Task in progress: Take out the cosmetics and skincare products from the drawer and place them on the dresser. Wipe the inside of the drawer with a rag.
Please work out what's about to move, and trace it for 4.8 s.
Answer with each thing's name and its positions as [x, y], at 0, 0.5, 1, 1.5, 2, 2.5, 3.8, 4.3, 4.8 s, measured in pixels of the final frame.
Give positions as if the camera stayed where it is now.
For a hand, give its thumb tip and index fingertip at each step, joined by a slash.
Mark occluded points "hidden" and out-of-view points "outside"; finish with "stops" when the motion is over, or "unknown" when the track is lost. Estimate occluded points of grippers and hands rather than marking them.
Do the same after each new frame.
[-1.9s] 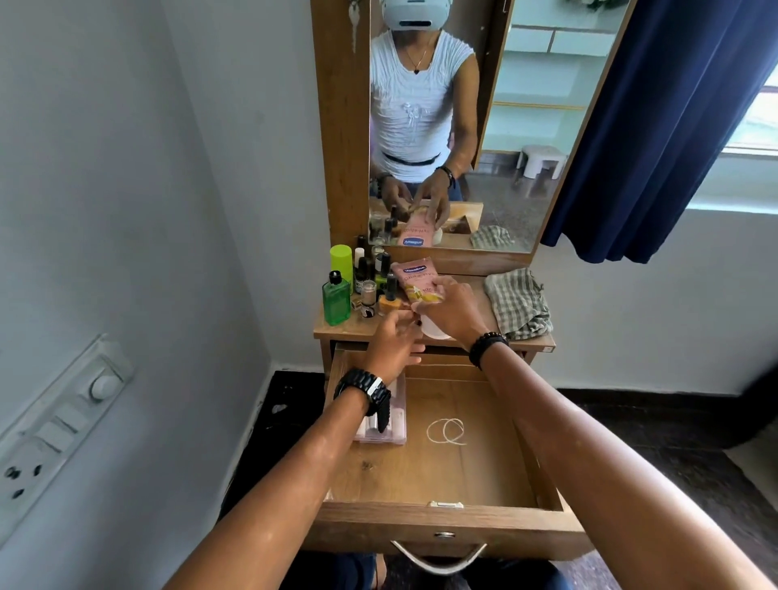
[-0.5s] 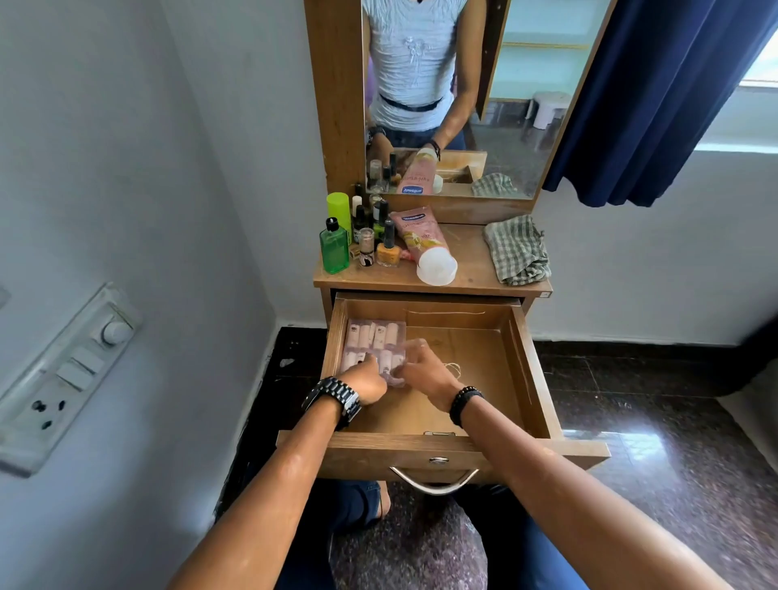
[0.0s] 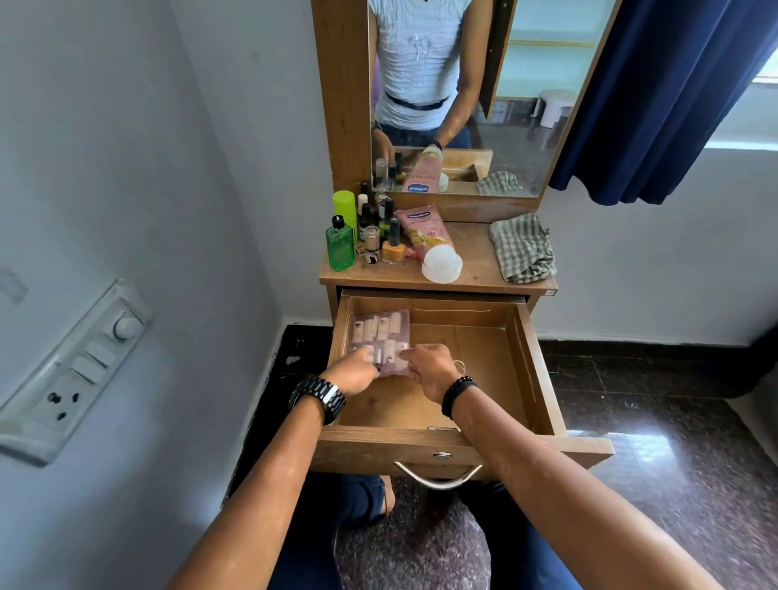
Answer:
clear pink plastic compartment box: [379, 341] [427, 344] [515, 296] [501, 233] [479, 236] [476, 240] stops
checkered rag: [523, 248] [523, 248] [523, 248] [523, 248] [523, 248] [523, 248] [555, 217] [582, 288] [496, 361]
left hand: [376, 372]/[377, 354] [398, 372]/[391, 357] [487, 326]/[487, 319] [503, 273]/[486, 249] [503, 279]/[483, 252] [505, 281]/[488, 253] [529, 285]/[535, 245] [535, 283]/[520, 277] [478, 349]/[459, 341]
right hand: [400, 360]/[403, 357] [455, 360]/[449, 354] [555, 308]/[558, 292] [535, 250]/[533, 232] [513, 249]/[510, 241] [549, 240]/[541, 232] [546, 246]/[542, 233] [563, 313]/[552, 288] [484, 345]/[475, 331]

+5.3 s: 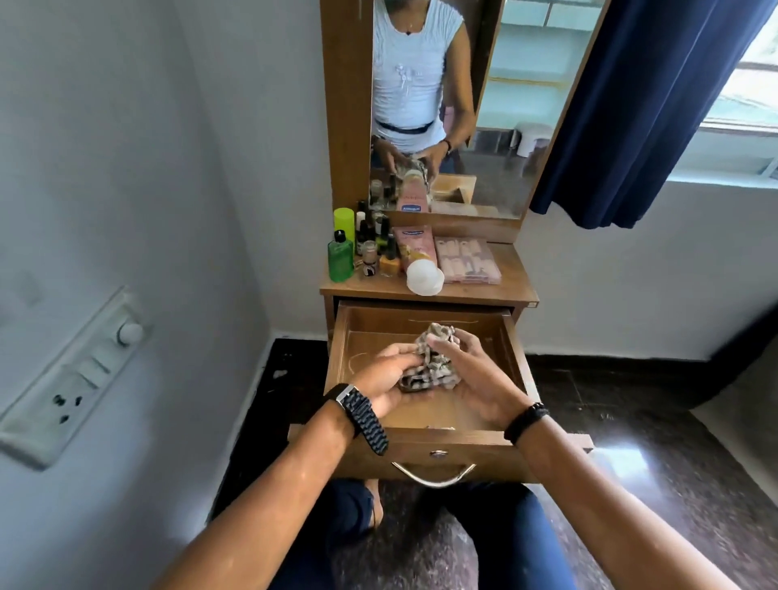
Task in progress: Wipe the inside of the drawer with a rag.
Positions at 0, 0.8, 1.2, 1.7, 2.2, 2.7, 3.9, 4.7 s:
checkered rag: [430, 361] [411, 342] [375, 345] [372, 347] [375, 384] [385, 386] [371, 354] [371, 346]
left hand: [422, 356]/[428, 352] [327, 375]/[323, 357] [324, 380]/[327, 357] [328, 383]/[327, 355] stops
right hand: [426, 343]/[442, 331] [415, 326]/[430, 301] [373, 327]/[378, 328] [360, 341]/[357, 323] [360, 372]/[355, 379] [356, 384]/[358, 385] [359, 346]/[357, 347] [351, 335]/[360, 338]

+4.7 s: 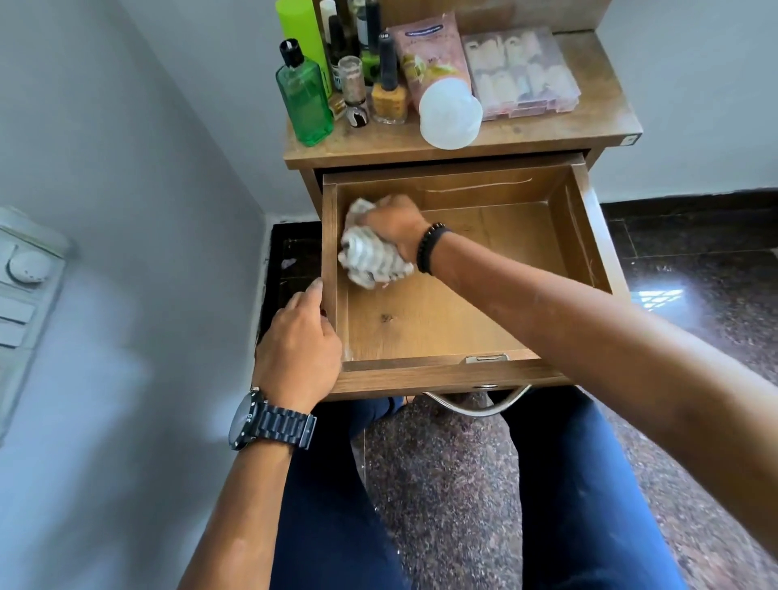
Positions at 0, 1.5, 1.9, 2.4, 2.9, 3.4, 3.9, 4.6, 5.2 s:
checkered rag: [370, 249] [411, 346] [462, 337] [422, 340] [433, 333] [442, 331] [420, 334] [527, 325] [572, 312]
left hand: [318, 309]/[315, 266] [316, 305]/[316, 266] [328, 305]/[319, 269] [326, 305]/[317, 268] [320, 305]/[316, 269] [320, 303]/[316, 266] [333, 286]/[319, 280] [326, 293]/[318, 279] [337, 298]/[318, 253]
right hand: [347, 224]/[359, 226] [364, 342]/[340, 345] [422, 339]/[398, 352] [371, 355]/[356, 354] [388, 344]/[405, 343] [405, 331]/[385, 350] [369, 349]/[361, 339] [483, 334]/[460, 337] [539, 317]/[507, 325]

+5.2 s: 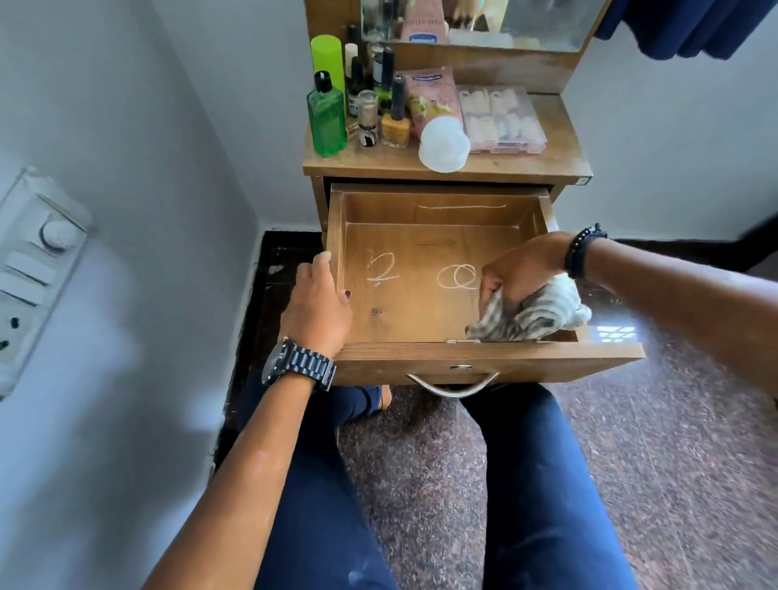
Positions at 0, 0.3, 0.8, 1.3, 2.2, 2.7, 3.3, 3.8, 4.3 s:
checkered rag: [535, 311] [457, 321] [471, 319] [426, 325] [500, 319] [588, 315] [596, 314] [556, 306] [542, 245]
left hand: [340, 286]/[327, 247] [341, 281]/[334, 241] [369, 283]/[387, 259] [327, 275]/[335, 245] [386, 286]/[388, 257] [429, 298]/[441, 269] [457, 294]/[478, 275] [464, 295]/[472, 288] [458, 297]/[467, 293]
right hand: [508, 314]/[482, 322] [426, 332]/[411, 331] [435, 326]/[431, 334] [393, 333]/[385, 337] [466, 327]/[454, 331] [550, 321]/[525, 319] [555, 308]/[522, 309] [566, 311]/[548, 327] [548, 263]/[530, 264]

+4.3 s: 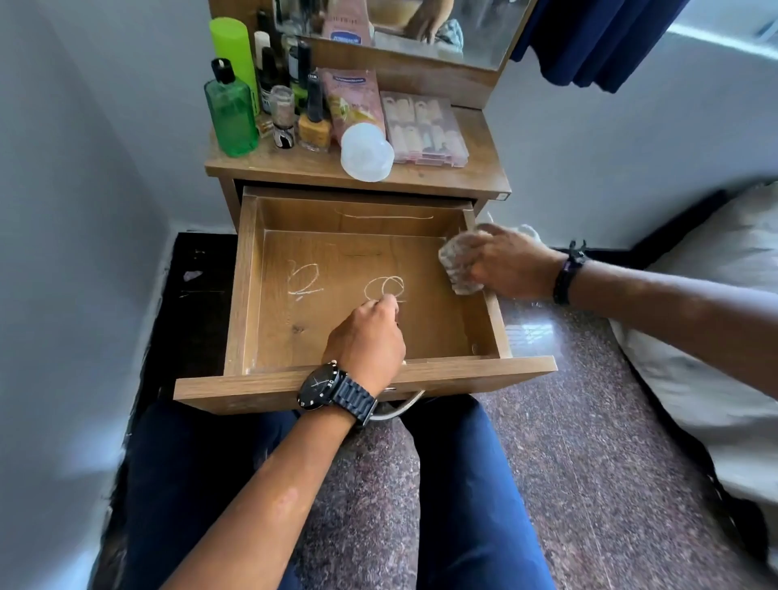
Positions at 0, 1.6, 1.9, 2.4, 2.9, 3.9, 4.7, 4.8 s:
checkered rag: [468, 258] [491, 278] [494, 219] [493, 281] [493, 226] [419, 231] [341, 229] [389, 229]
left hand: [384, 313]/[394, 309] [384, 314]/[393, 308] [386, 314]/[393, 308] [387, 312]/[395, 308] [386, 316]/[391, 312] [248, 297]/[254, 269] [247, 312]/[256, 285] [248, 311]/[257, 288]
right hand: [474, 276]/[457, 276] [458, 323]/[459, 313] [458, 265]/[449, 251] [464, 331]/[475, 331] [439, 259]/[439, 247] [449, 217]/[439, 223] [357, 216]/[356, 221] [416, 228]/[411, 227]

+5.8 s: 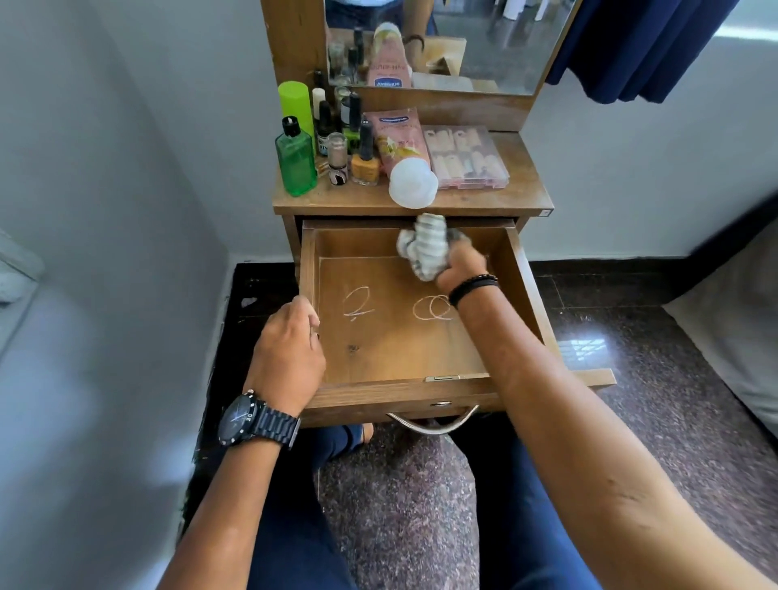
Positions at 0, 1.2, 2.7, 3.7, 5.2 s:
checkered rag: [425, 246] [378, 251] [342, 282] [331, 280] [365, 333]
left hand: [308, 328]/[313, 321] [302, 332]/[308, 343] [303, 335]/[307, 344] [299, 336]/[307, 342] [292, 339]/[305, 339]
right hand: [443, 243]/[437, 247] [402, 253]/[390, 245] [342, 280]/[336, 271] [338, 278]/[332, 274] [345, 324]/[329, 318]

